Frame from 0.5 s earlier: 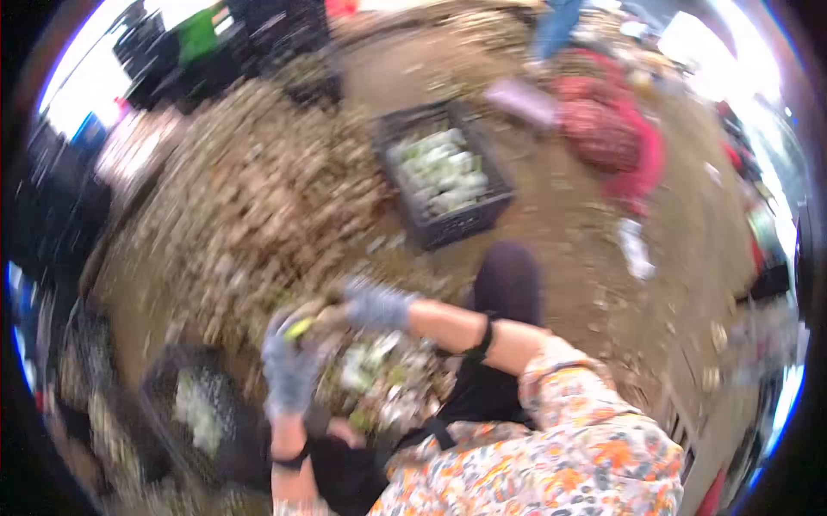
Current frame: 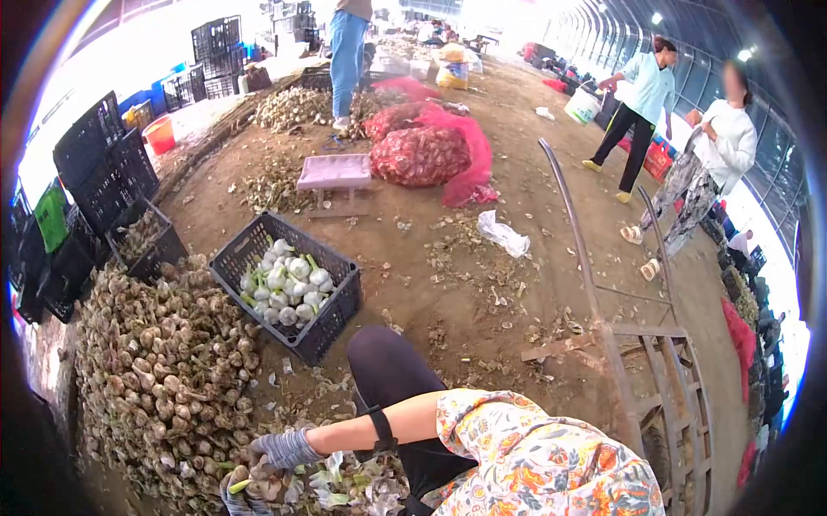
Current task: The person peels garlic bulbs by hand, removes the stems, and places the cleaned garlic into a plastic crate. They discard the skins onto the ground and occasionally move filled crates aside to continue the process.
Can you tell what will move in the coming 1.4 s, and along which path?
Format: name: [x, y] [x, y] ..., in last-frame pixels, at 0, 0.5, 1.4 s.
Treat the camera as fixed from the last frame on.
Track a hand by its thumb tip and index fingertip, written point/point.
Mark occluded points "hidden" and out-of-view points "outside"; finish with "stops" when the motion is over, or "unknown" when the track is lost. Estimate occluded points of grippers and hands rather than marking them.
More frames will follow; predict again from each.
garlic bulb with green stem: [266, 481] [265, 483] [248, 478]
left hand: [251, 486]/[248, 480] [250, 482]/[239, 474] [231, 493]/[229, 485]
right hand: [257, 474]/[259, 468] [261, 481]/[259, 467] [258, 452]/[249, 449]

